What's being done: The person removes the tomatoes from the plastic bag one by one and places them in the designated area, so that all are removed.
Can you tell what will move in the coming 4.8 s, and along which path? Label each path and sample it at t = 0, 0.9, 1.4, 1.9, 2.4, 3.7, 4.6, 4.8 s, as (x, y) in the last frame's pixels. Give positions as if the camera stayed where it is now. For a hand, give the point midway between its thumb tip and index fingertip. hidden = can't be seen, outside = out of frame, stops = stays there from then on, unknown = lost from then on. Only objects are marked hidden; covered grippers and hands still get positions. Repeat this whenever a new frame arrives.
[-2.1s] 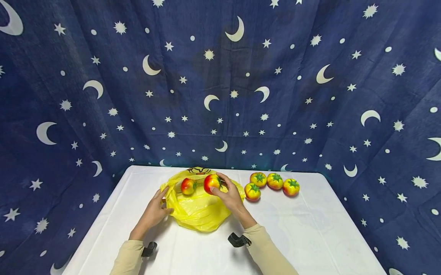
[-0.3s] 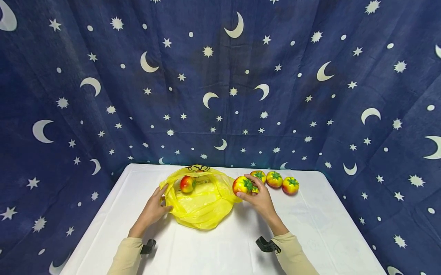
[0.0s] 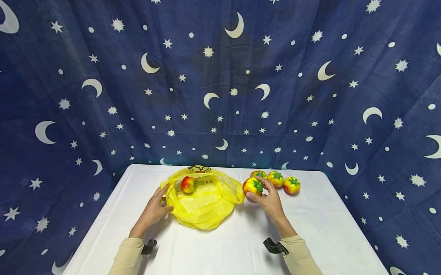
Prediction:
red-yellow tomato: (252, 188) (270, 190) (273, 192) (271, 192) stops
right hand: (253, 185) (270, 188) (274, 190) (274, 191) (274, 192) (278, 182) (255, 175) (246, 179)

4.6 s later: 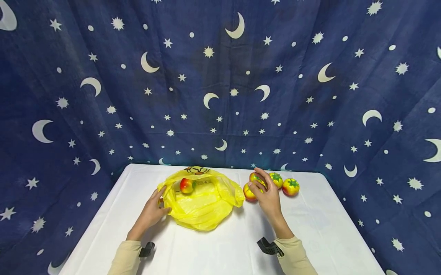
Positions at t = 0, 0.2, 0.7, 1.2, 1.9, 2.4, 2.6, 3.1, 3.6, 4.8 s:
right hand: (254, 176) (245, 180) (229, 186) (218, 190) (203, 189) (196, 188) (195, 187) (194, 187) (191, 185) (187, 191)

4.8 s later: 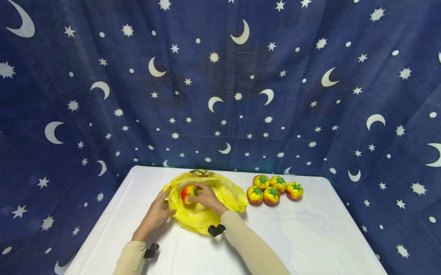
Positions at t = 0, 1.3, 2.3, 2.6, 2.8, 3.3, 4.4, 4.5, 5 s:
red-yellow tomato: (189, 194) (195, 194) (205, 196) (209, 195) (211, 194) (220, 192) (247, 188) (250, 189) (263, 192)
right hand: (191, 193) (194, 191) (205, 194) (209, 193) (212, 192) (220, 189) (248, 187) (251, 187) (264, 190)

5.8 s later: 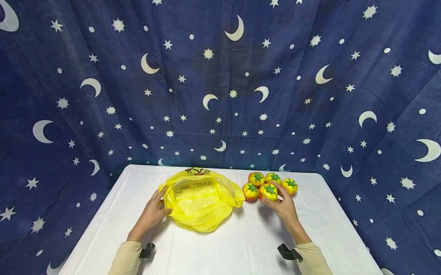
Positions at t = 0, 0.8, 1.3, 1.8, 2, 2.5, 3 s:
red-yellow tomato: (268, 193) (279, 191) (283, 194) (283, 196) stops
right hand: (269, 191) (281, 189) (285, 192) (287, 196) stops

